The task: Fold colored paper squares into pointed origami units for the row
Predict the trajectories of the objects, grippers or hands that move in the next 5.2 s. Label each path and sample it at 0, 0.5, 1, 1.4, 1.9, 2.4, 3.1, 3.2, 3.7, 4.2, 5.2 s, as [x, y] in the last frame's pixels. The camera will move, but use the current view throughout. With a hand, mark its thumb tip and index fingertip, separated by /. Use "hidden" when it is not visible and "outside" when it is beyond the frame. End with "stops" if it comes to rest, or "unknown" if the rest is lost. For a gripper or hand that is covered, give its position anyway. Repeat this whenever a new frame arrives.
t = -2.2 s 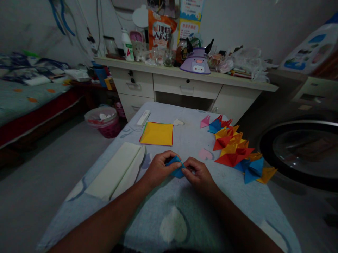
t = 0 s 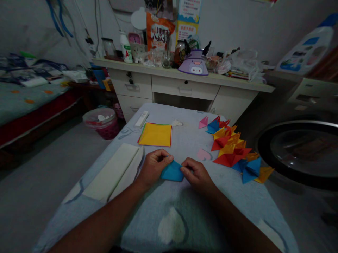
folded blue origami paper: [173, 171] [172, 171] [172, 170] [172, 169] [182, 167] [188, 166] [183, 158] [182, 158] [182, 159] [180, 155] [178, 151]
left hand: [173, 157]/[169, 162] [172, 156]/[168, 161] [171, 155]/[168, 161] [173, 155]/[169, 160] [172, 158]/[178, 154] [181, 167]/[181, 168] [179, 164]/[178, 152] [179, 165]/[178, 151] [175, 164]/[178, 160] [177, 162]/[180, 159] [175, 160]/[176, 153]
right hand: [181, 169]/[183, 173] [182, 169]/[183, 173] [182, 168]/[183, 173] [181, 168]/[182, 170] [187, 164]/[184, 165] [182, 167]/[180, 167] [184, 163]/[187, 162] [184, 163]/[187, 162] [185, 163]/[186, 162] [185, 162]/[188, 155] [188, 164]/[187, 152]

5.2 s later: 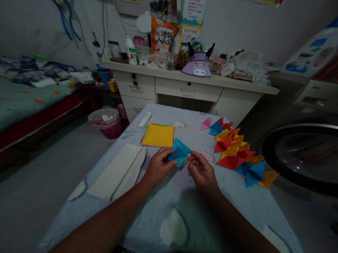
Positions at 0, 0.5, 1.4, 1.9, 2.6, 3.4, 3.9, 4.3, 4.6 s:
folded blue origami paper: [180, 152] [180, 151] [180, 157] [181, 160] [182, 159] [185, 168] [185, 172] stops
left hand: [177, 161]/[179, 154] [176, 161]/[179, 153] [173, 163]/[181, 154] [176, 164]/[182, 155] [182, 168]/[186, 160] [182, 173]/[183, 168] [186, 174]/[186, 172] [185, 175]/[183, 176] [186, 177]/[182, 180]
right hand: [190, 166]/[190, 153] [191, 166]/[191, 152] [190, 167]/[187, 155] [190, 168]/[185, 159] [190, 166]/[184, 164] [189, 164]/[188, 161] [188, 167]/[190, 170] stops

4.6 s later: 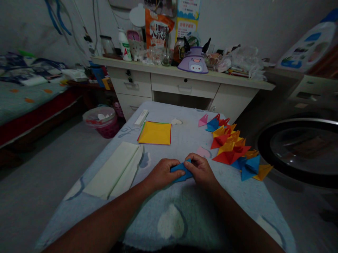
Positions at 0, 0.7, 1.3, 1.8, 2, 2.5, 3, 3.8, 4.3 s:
folded blue origami paper: [183, 170] [178, 157] [177, 154] [178, 155] [179, 156] [178, 155] [176, 150] stops
left hand: [183, 173]/[179, 176] [178, 160]/[177, 160] [176, 160]/[172, 147] [175, 161]/[173, 155] [176, 163]/[174, 159] [177, 164]/[178, 157] [175, 159]/[176, 159] [174, 156]/[173, 155] [174, 159]/[176, 158]
right hand: [184, 162]/[186, 165] [187, 160]/[188, 154] [189, 162]/[186, 156] [189, 162]/[189, 158] [189, 162]/[189, 158] [189, 162]/[188, 163] [191, 159]/[190, 157] [188, 162]/[183, 151] [188, 164]/[183, 152]

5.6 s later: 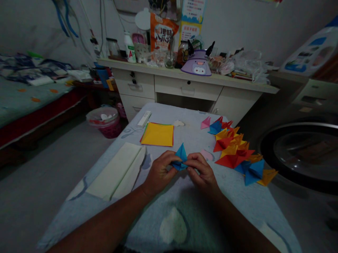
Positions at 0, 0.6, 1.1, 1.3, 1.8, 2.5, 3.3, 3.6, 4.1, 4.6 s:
folded blue origami paper: [181, 160] [179, 159] [178, 161] [179, 161] [184, 171] [184, 174] [185, 175] [185, 174] [184, 159] [179, 164]
left hand: [178, 167]/[182, 163] [181, 166]/[179, 160] [183, 165]/[180, 165] [185, 166]/[183, 165] [188, 177]/[184, 179] [188, 178]/[184, 180] [188, 181]/[180, 181] [188, 180]/[181, 180] [181, 160]/[180, 161] [177, 156]/[173, 151]
right hand: [189, 168]/[183, 165] [187, 166]/[186, 169] [184, 169]/[185, 171] [185, 168]/[186, 172] [186, 168]/[189, 169] [190, 162]/[192, 167] [190, 163]/[193, 168] [191, 160]/[193, 168] [198, 154]/[196, 164] [191, 162]/[189, 159]

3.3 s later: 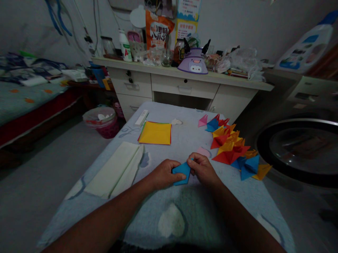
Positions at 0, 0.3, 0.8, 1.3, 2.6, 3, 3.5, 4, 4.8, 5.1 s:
folded blue origami paper: [182, 172] [182, 171] [181, 156] [177, 162] [177, 169] stops
left hand: [186, 177]/[178, 178] [185, 176]/[179, 177] [178, 157]/[177, 159] [175, 154]/[171, 148] [174, 167]/[175, 165] [172, 164]/[175, 162] [172, 162]/[175, 162] [172, 162]/[175, 162] [175, 167]/[180, 161] [174, 167]/[180, 161]
right hand: [187, 160]/[190, 165] [188, 158]/[190, 165] [195, 151]/[193, 161] [188, 159]/[186, 156] [179, 169]/[177, 166] [173, 172]/[176, 161] [173, 166]/[176, 160] [169, 179]/[176, 161] [179, 168]/[183, 155] [173, 182]/[181, 154]

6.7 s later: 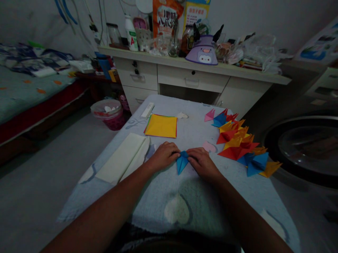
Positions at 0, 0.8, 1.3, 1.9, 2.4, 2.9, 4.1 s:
right hand: [188, 158]/[184, 157] [187, 156]/[188, 154] [187, 156]/[190, 154] [187, 158]/[185, 146] [189, 157]/[191, 155] [188, 158]/[189, 156] [186, 159]/[188, 157]

